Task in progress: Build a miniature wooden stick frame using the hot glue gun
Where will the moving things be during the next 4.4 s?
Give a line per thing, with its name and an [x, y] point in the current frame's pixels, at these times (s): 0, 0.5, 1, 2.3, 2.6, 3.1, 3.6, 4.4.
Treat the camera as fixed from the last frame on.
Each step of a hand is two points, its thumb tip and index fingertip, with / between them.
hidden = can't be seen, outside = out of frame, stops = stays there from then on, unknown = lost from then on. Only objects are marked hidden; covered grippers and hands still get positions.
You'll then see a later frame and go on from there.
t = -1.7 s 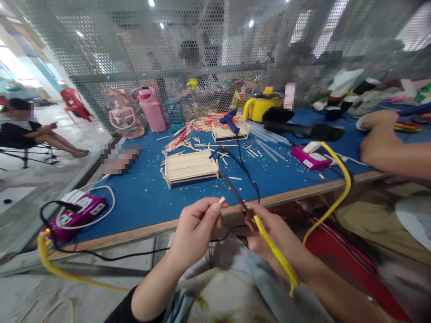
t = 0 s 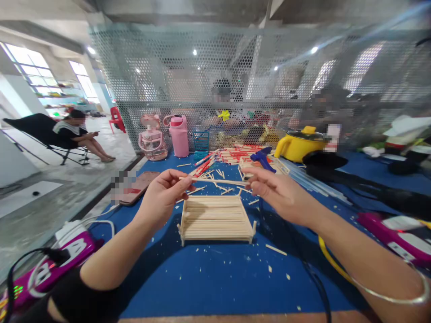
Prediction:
long thin wooden stick: [219, 181] [212, 182] [210, 188] [211, 191] [209, 193] [211, 182] [215, 183] [227, 186]
left hand: [193, 179]/[186, 180] [180, 178]/[182, 181] [187, 189]/[189, 183] [190, 189]/[188, 187] [190, 189]/[189, 186] [188, 180]/[186, 176] [189, 183]/[186, 178] [182, 181]/[183, 182]
right hand: [252, 184]/[241, 172] [240, 186]/[237, 186] [237, 188]/[233, 189] [232, 192]/[232, 184] [230, 195]/[229, 191] [235, 184]/[238, 170] [245, 186]/[241, 186] [247, 182]/[244, 184]

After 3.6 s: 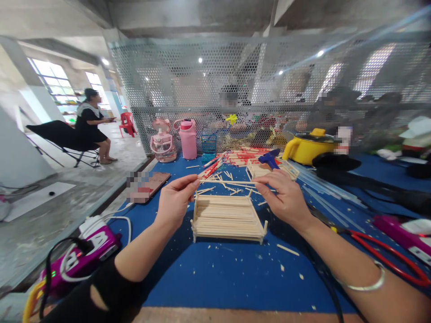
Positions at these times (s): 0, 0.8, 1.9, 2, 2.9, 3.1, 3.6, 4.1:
long thin wooden stick: [227, 182] [237, 185] [223, 186] stops
left hand: [202, 181]/[198, 177] [194, 180]/[194, 181] [200, 188]/[199, 182] [200, 188]/[199, 183] [200, 188]/[199, 187] stops

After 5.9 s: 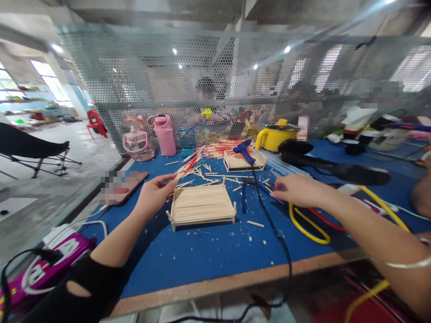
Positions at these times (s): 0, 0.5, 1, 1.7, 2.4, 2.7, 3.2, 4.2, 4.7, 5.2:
scissors with red and yellow handles: [291, 205] [293, 202] [316, 208] [248, 193] [241, 192] [240, 191] [241, 190] [263, 182] [238, 189] [240, 176]
wooden stick platform with corner posts: [201, 204] [201, 204] [201, 204] [194, 210] [194, 209] [193, 210] [193, 208] [196, 211] [197, 203] [202, 205]
left hand: [180, 179]/[177, 177] [181, 198]/[179, 197] [157, 182]/[154, 181] [224, 190]/[224, 191] [223, 189]/[222, 194] [222, 189]/[222, 194] [223, 189]/[222, 194] [209, 214]/[207, 221] [194, 206]/[178, 207] unknown
right hand: [269, 190]/[275, 192] [295, 211]/[298, 205] [319, 219]/[313, 201] [238, 212]/[247, 194] [229, 207]/[240, 192] [231, 205]/[240, 192] [247, 198]/[241, 192] [251, 187]/[254, 191] [238, 199]/[240, 192] [231, 184]/[233, 175]

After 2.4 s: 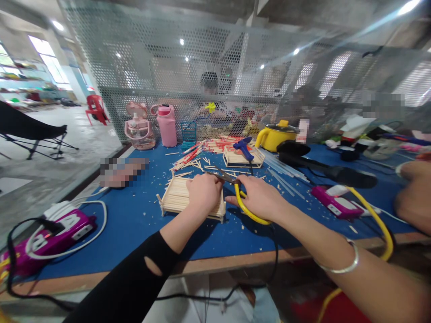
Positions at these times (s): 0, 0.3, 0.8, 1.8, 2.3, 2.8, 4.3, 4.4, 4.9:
scissors with red and yellow handles: [238, 183] [237, 183] [237, 182] [259, 175] [235, 182] [237, 170] [240, 174] [238, 178] [231, 205]
wooden stick platform with corner posts: [191, 197] [191, 198] [191, 197] [194, 196] [195, 190] stops
left hand: [220, 180]/[219, 185] [220, 181]/[219, 185] [220, 180]/[219, 185] [206, 200]/[203, 206] [192, 193]/[176, 193] unknown
right hand: [225, 196]/[237, 184] [227, 195]/[236, 184] [243, 190]/[237, 185] [247, 179]/[250, 184] [233, 191]/[236, 185] [228, 176]/[231, 168] [230, 181]/[233, 173] [228, 188]/[231, 177] [228, 238]/[226, 201]

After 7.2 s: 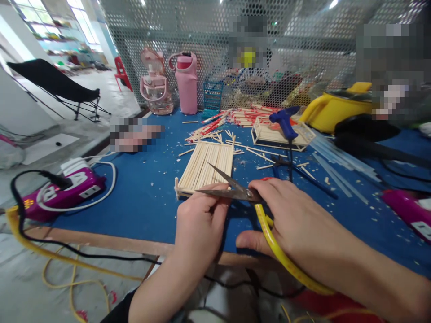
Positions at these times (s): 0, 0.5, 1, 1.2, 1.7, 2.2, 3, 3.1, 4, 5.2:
scissors with red and yellow handles: [256, 198] [276, 191] [247, 211] [244, 208] [244, 207] [244, 209] [252, 207] [251, 209] [264, 200] [259, 268]
wooden stick platform with corner posts: [207, 168] [200, 172] [200, 172] [199, 171] [198, 170] [197, 170] [197, 171] [198, 171] [200, 170] [212, 177]
left hand: [221, 195]/[232, 193] [215, 206]/[217, 196] [211, 203]/[220, 196] [211, 203]/[222, 197] [211, 204]/[223, 196] [210, 203]/[221, 200] [214, 201]/[224, 199] [213, 202]/[224, 199] [213, 202]/[220, 194] [229, 207]/[239, 202]
right hand: [239, 232]/[251, 190] [257, 211]/[266, 178] [225, 250]/[241, 205] [221, 245]/[240, 203] [218, 250]/[239, 202] [218, 245]/[246, 212] [228, 242]/[252, 201] [226, 245]/[252, 203] [237, 217]/[257, 208] [283, 246]/outside

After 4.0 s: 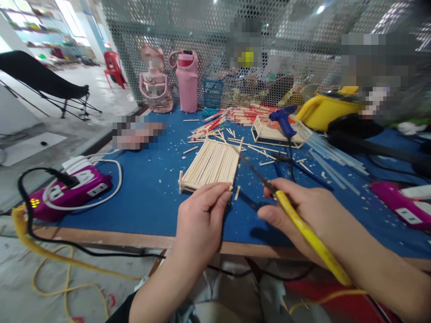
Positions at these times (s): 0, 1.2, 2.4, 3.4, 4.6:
scissors with red and yellow handles: [276, 192] [262, 249] [258, 236] [336, 234] [349, 214]
wooden stick platform with corner posts: [212, 166] [222, 172] [222, 171] [222, 172] [216, 183]
left hand: [227, 196]/[233, 189] [242, 200]/[250, 195] [242, 200]/[252, 194] [187, 154]/[182, 148] [188, 187]/[182, 177]
right hand: [254, 208]/[267, 201] [297, 232]/[265, 303] [288, 215]/[259, 298] [413, 234]/[325, 242] [339, 227]/[357, 219]

